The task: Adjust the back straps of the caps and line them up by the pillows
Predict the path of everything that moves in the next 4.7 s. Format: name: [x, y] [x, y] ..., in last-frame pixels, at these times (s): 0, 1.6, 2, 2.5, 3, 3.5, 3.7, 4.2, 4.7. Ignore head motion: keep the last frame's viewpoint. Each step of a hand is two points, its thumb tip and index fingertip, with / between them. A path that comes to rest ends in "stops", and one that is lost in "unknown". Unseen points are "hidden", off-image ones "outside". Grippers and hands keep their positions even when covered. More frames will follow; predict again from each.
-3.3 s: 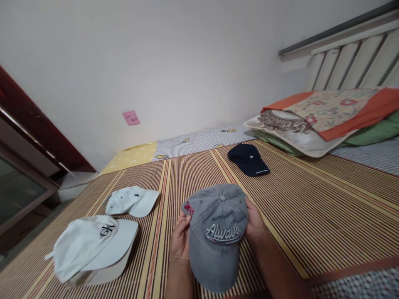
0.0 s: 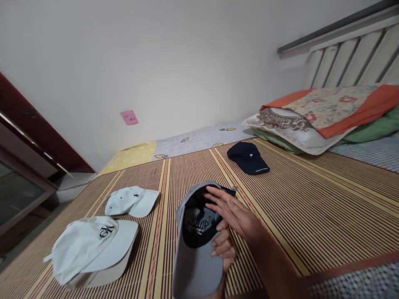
gray baseball cap: [199, 237] [201, 239] [207, 240] [206, 240] [243, 235] [230, 234] [227, 236] [227, 240] [228, 243]
left hand: [222, 225]/[228, 219] [227, 225]/[237, 231] [231, 220]/[241, 226] [232, 217]/[241, 221] [217, 211]/[224, 216] [203, 217]/[208, 214] [198, 216]/[198, 208] [179, 222]/[179, 214] [196, 222]/[196, 211]
right hand: [226, 196]/[209, 190] [222, 206]/[219, 202] [223, 199]/[220, 202] [230, 188]/[221, 199] unknown

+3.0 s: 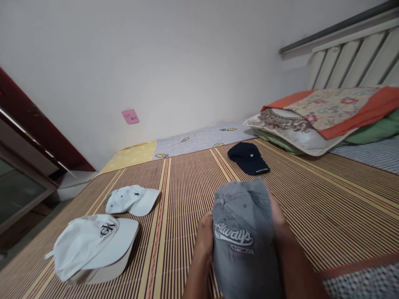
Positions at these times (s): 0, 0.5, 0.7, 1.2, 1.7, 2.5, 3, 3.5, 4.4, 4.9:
gray baseball cap: [243, 234] [230, 233] [227, 235] [227, 239] [228, 242] [200, 252] [208, 244] [216, 237] [221, 246] [219, 240]
left hand: [217, 211]/[224, 215] [203, 216]/[208, 213] [198, 215]/[199, 208] [179, 221]/[180, 213] [197, 221]/[197, 210] unknown

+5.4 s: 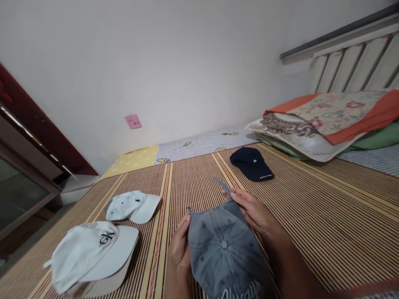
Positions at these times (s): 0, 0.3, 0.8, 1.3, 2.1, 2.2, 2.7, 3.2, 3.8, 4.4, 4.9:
gray baseball cap: [228, 252] [228, 251] [224, 250] [222, 238] [221, 246] [221, 246] [224, 248] [227, 252] [229, 254] [229, 255] [232, 258]
left hand: [191, 216]/[192, 212] [192, 213]/[192, 211] [186, 211]/[184, 211] [192, 198]/[192, 201] [195, 208]/[196, 210] [194, 208]/[195, 209] [198, 209]/[197, 212] [205, 212]/[204, 217] [206, 212]/[203, 222] [207, 213]/[206, 221] [210, 216]/[210, 224]
right hand: [228, 193]/[225, 191] [233, 189]/[231, 187] [230, 186]/[227, 186] [232, 182]/[230, 187] [213, 195]/[212, 201] [215, 194]/[212, 197] [216, 198]/[214, 202] [215, 205]/[214, 205] [214, 206]/[215, 205] [214, 207]/[214, 207] [217, 217]/[218, 217]

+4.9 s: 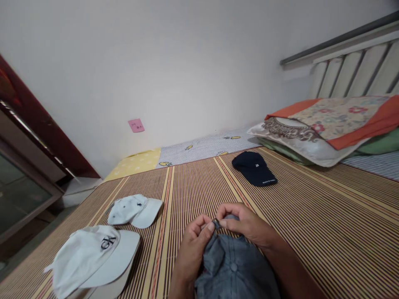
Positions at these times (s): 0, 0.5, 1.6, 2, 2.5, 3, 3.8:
gray baseball cap: [236, 267] [239, 269] [241, 271] [242, 272] stops
right hand: [220, 223]/[221, 224] [221, 224]/[223, 225] [221, 231]/[218, 223] [221, 216]/[214, 221] [220, 219]/[221, 223] [222, 220]/[224, 224] [219, 218]/[224, 222]

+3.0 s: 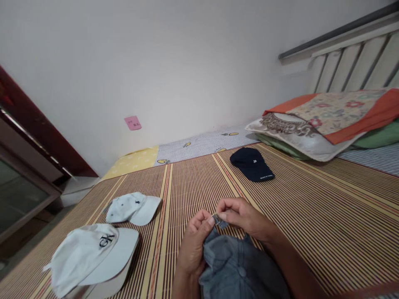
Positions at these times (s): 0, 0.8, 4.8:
gray baseball cap: [241, 267] [241, 267] [237, 278]
left hand: [213, 217]/[210, 225] [213, 216]/[210, 224] [210, 249]/[221, 231]
right hand: [218, 216]/[221, 219] [216, 213]/[221, 218] [237, 183]/[241, 187]

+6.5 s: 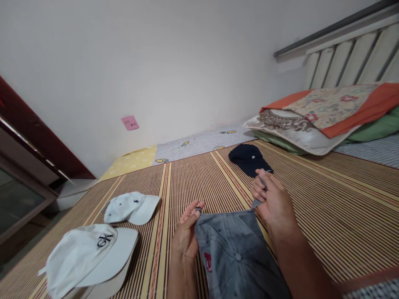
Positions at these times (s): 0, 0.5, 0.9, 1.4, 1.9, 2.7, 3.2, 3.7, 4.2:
gray baseball cap: [238, 254] [239, 255] [238, 258] [232, 263] [231, 264] [233, 263] [234, 263] stops
left hand: [201, 210]/[198, 202] [203, 213]/[202, 207] [204, 207]/[203, 205] [211, 211]/[209, 210] [214, 214]/[210, 218] [207, 211]/[206, 207] [209, 210]/[204, 212] stops
right hand: [258, 169]/[256, 173] [253, 170]/[253, 175] [232, 179]/[231, 184] [211, 197]/[204, 198] [205, 203]/[201, 199] [212, 201]/[210, 200] [211, 205]/[210, 203] [211, 207]/[210, 206] [210, 211]/[212, 209]

